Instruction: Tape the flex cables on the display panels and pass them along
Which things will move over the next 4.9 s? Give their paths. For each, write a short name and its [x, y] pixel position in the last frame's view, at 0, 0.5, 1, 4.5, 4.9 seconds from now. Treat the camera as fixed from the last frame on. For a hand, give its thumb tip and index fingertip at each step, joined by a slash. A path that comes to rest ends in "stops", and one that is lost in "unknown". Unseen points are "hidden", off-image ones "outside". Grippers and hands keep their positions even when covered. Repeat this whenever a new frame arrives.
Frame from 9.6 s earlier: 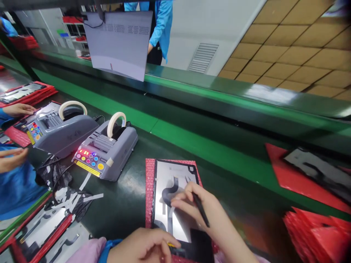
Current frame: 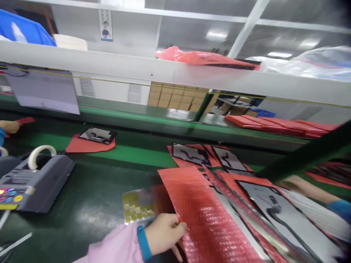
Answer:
display panel with flex cable: hidden [121, 199] [101, 217] stops
red bubble-wrap bag: [203, 216] [99, 213] [93, 223] stops
left hand: [189, 223]/[184, 233] [85, 223]/[94, 215] [12, 231]/[35, 236] unknown

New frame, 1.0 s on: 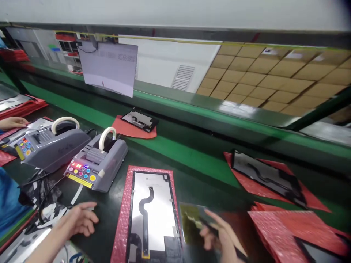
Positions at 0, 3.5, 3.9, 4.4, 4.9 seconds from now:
display panel with flex cable: [154, 218] [154, 218] [154, 218] [154, 218] [159, 206]
red bubble-wrap bag: [147, 218] [147, 218] [147, 218] [147, 218] [156, 209]
black tweezers: hidden hidden [161, 213] [155, 201] [220, 236]

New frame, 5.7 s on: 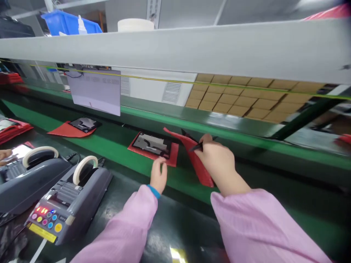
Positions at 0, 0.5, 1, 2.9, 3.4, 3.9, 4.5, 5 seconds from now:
display panel with flex cable: [152, 145] [112, 133] stops
red bubble-wrap bag: [154, 150] [110, 138] stops
display panel with flex cable: [191, 145] [158, 240] [134, 260] [134, 260] [134, 260] [134, 260] [134, 260] [151, 193]
red bubble-wrap bag: [193, 157] [158, 214] [137, 235] [137, 235] [137, 235] [137, 235] [137, 235] [145, 184]
black tweezers: [196, 145] [211, 205] outside hidden hidden [133, 254] [134, 233] hidden
left hand: [173, 162]/[172, 158] [156, 236]/[152, 216] outside/[87, 234] outside outside unknown

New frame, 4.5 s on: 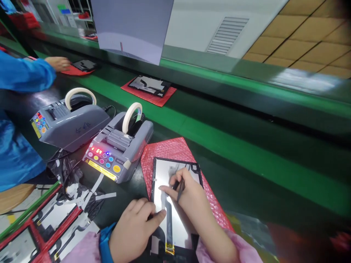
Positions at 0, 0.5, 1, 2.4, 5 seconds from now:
display panel with flex cable: [177, 208] [200, 156] [202, 99] stops
red bubble-wrap bag: [182, 188] [196, 145] [184, 101] stops
display panel with flex cable: hidden hidden outside [197, 230] [189, 218]
red bubble-wrap bag: hidden hidden outside [192, 204] [184, 197]
black tweezers: [180, 188] hidden hidden outside hidden
left hand: [149, 223]/[165, 215] [198, 191]/[209, 170] [224, 156]/[236, 150] [155, 208]/[140, 181] [171, 258]/[183, 254]

